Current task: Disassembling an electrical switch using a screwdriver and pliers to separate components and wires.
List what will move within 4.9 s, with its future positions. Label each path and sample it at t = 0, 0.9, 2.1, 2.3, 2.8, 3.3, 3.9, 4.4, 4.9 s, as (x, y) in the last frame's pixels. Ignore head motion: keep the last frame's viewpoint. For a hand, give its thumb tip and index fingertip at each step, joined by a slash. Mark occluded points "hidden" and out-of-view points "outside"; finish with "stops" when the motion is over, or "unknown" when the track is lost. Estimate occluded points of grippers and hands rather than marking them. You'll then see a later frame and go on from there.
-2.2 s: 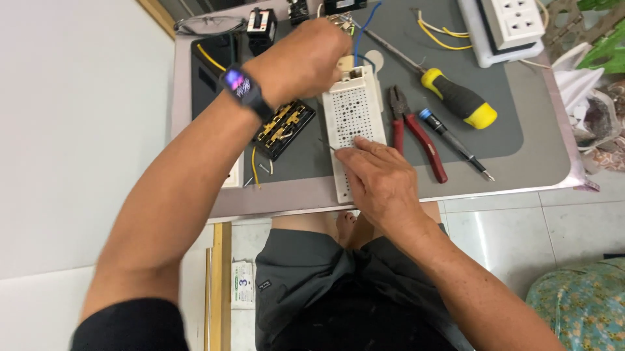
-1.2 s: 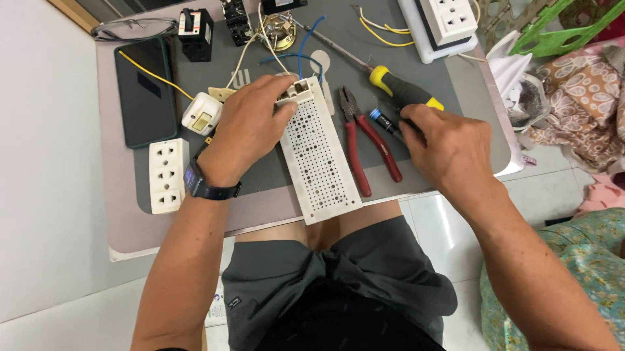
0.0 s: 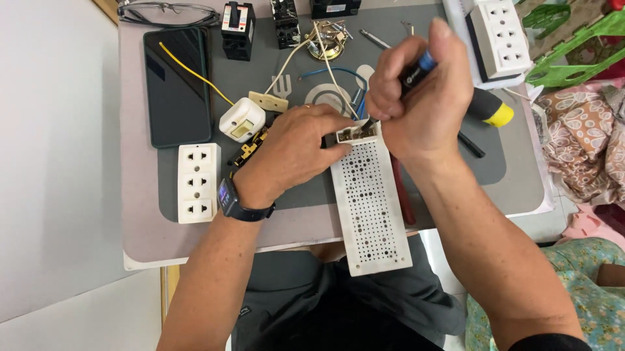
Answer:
small white socket block with blue and white wires: (355, 135) (340, 136) (337, 137) (338, 136) (337, 132) (342, 133) (350, 137) (356, 133) (350, 137)
precision screwdriver with blue cap: (402, 86) hidden hidden hidden hidden (355, 109) hidden hidden (386, 120)
left hand: (344, 149)/(354, 128) (337, 148)/(336, 136) (345, 143)/(338, 131) (346, 142)/(336, 130) (347, 138)/(333, 129) (347, 139)/(342, 122) (348, 138)/(345, 130) (360, 140)/(349, 122) (357, 139)/(353, 123)
right hand: (448, 28)/(404, 79) (333, 82)/(308, 86) (342, 103)/(319, 78) (346, 104)/(326, 88) (329, 98)/(336, 80) (355, 104)/(325, 56) (358, 114)/(342, 69) (367, 98)/(358, 73) (360, 112)/(349, 63)

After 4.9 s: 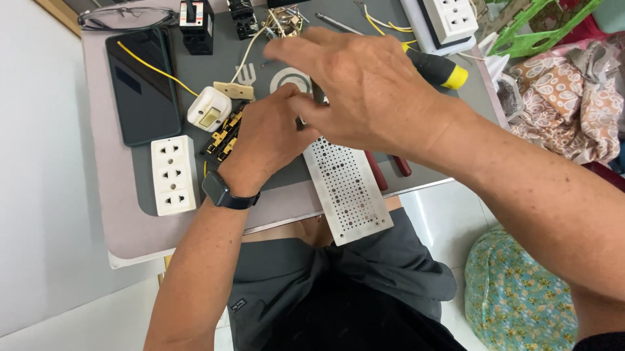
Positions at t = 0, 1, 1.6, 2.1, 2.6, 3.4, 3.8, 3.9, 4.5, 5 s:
white perforated mounting board: (345, 176) (340, 164) (339, 146) (336, 148) (338, 153) (338, 153) (320, 156) (312, 154) (295, 203) (296, 189)
small white socket block with blue and white wires: (303, 121) (313, 105) (289, 62) (245, 24) outside (222, 94) stops
precision screwdriver with blue cap: (318, 93) (422, 106) (423, 101) stops
small black plastic piece: hidden hidden hidden hidden hidden hidden (345, 112) (345, 112) (345, 112) (335, 80)
left hand: (318, 125)/(311, 110) (317, 114)/(313, 86) (301, 67)/(296, 75) outside (180, 10)/outside (374, 244)/(379, 186) (331, 228)/(343, 206) (311, 240)/(299, 196) (291, 295)/(292, 273) (310, 259)/(316, 247)
right hand: (301, 93)/(279, 49) (436, 129)/(422, 124) (338, 219)/(339, 175) (335, 222)/(337, 177) (334, 220)/(338, 176) (391, 255)/(389, 244) (414, 232)/(407, 223) (428, 222)/(423, 213) (384, 136)/(382, 128) (341, 85)/(329, 72)

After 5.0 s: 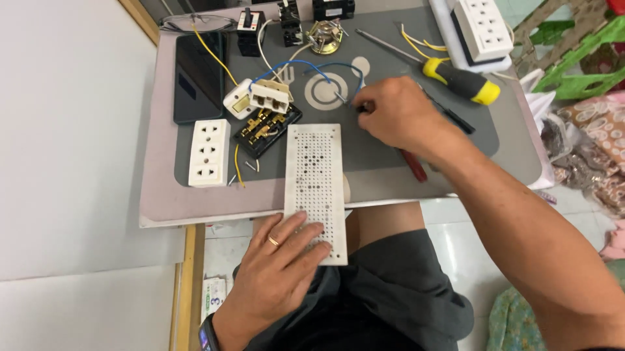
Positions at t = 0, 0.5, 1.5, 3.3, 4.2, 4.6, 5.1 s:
white perforated mounting board: (315, 193) (326, 179) (326, 179) (326, 200) (346, 165) stops
dark blue wire piece: (344, 64) (344, 64) (344, 64) (344, 64) (344, 64) (333, 20) hidden
small black plastic piece: (363, 107) (348, 81) hidden hidden hidden hidden hidden
left hand: (319, 261)/(326, 248) (331, 246)/(336, 231) (331, 238)/(334, 228) (315, 282)/(311, 259) (321, 75)/(316, 74) (295, 15)/(288, 19) unknown
right hand: (368, 113)/(358, 101) (357, 92)/(348, 83) (343, 74)/(341, 72) outside (477, 160)/(481, 154) (503, 147)/(494, 146) (522, 147)/(511, 149)

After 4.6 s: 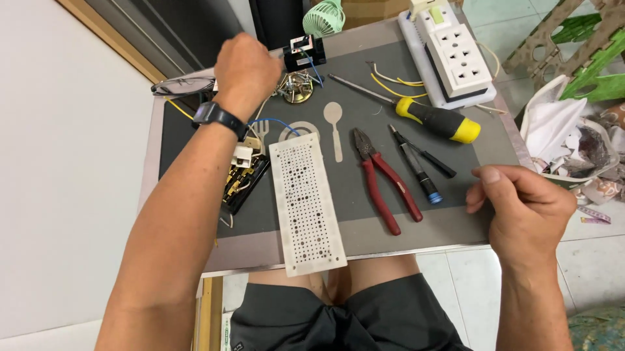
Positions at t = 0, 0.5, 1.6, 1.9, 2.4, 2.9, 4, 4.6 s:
small white socket block with blue and white wires: (242, 156) (242, 156) (242, 156) (247, 163) (181, 96) (296, 182) (312, 217) (317, 217)
precision screwdriver with blue cap: (415, 165) (415, 165) (415, 165) (415, 165) (415, 165) (415, 165) (412, 242) (379, 236)
right hand: (488, 172)/(480, 171) (517, 168)/(505, 172) (527, 145)/(518, 134) (528, 150)/(516, 137) (532, 158)/(519, 145) (462, 180)/(463, 174) (452, 264)/(462, 243) (401, 251)/(410, 240)

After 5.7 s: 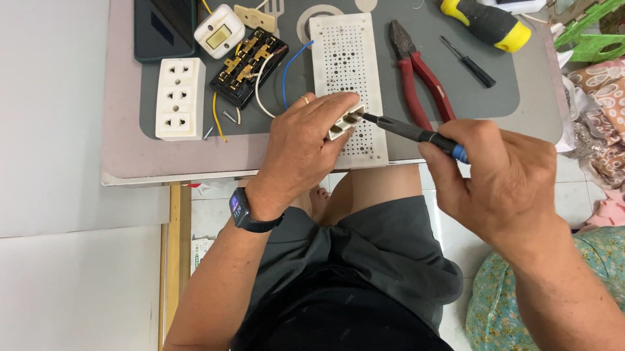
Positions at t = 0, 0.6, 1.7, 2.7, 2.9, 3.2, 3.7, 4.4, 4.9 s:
small white socket block with blue and white wires: (346, 121) (345, 119) (349, 121) (312, 72) (315, 72) (324, 73) (339, 74) (333, 70) (337, 66)
precision screwdriver with blue cap: (412, 134) (413, 155) (384, 158) (390, 145) (379, 131) (376, 123) (378, 133) (364, 141) (366, 140)
left hand: (350, 132)/(357, 98) (347, 135)/(361, 96) (336, 139)/(362, 98) (294, 44)/(319, 59) (299, 43)/(321, 61) (313, 46)/(329, 57) (333, 60)/(340, 53) (319, 49)/(336, 52) (324, 50)/(340, 44)
right hand: (435, 138)/(449, 131) (428, 168)/(441, 154) (390, 154)/(417, 165) (393, 166)/(394, 145) (384, 145)/(378, 130) (392, 142)/(385, 128) (387, 157)/(380, 126) (373, 157)/(373, 136) (373, 157)/(375, 131)

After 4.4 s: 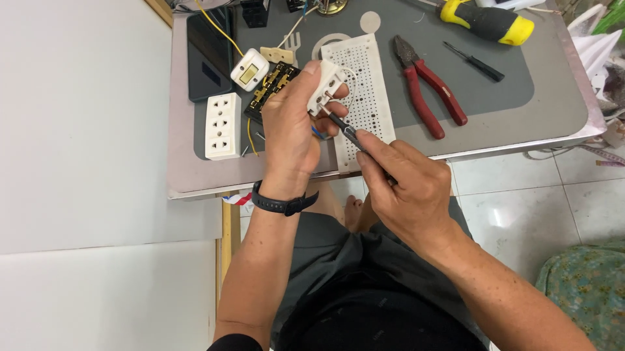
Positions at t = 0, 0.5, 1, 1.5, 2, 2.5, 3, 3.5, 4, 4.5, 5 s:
white perforated mounting board: (357, 101) (357, 101) (357, 101) (357, 101) (357, 101) (357, 101) (357, 101) (357, 101) (357, 101) (370, 99) (408, 140)
small white socket block with blue and white wires: (326, 86) (328, 81) (313, 83) (278, 81) outside (282, 120) (308, 192) (320, 292) hidden hidden hidden
precision screwdriver with blue cap: (353, 137) (353, 136) (368, 136) (471, 81) (463, 79) (471, 81) stops
left hand: (310, 70)/(328, 71) (314, 70)/(330, 65) (297, 68)/(316, 72) (264, 67)/(289, 70) outside outside (308, 210)/(316, 171) (341, 309)/(369, 266) (285, 233)/(302, 215) (343, 144)/(351, 132) (353, 206)/(358, 182)
right hand: (367, 152)/(362, 133) (366, 152)/(363, 129) (382, 148)/(371, 124) (485, 93)/(487, 70) (474, 83)/(478, 62) (414, 86)/(395, 89) (475, 157)/(444, 190) (384, 240)/(374, 226) (320, 140)/(361, 72) (352, 143)/(385, 105) (410, 180)/(415, 151)

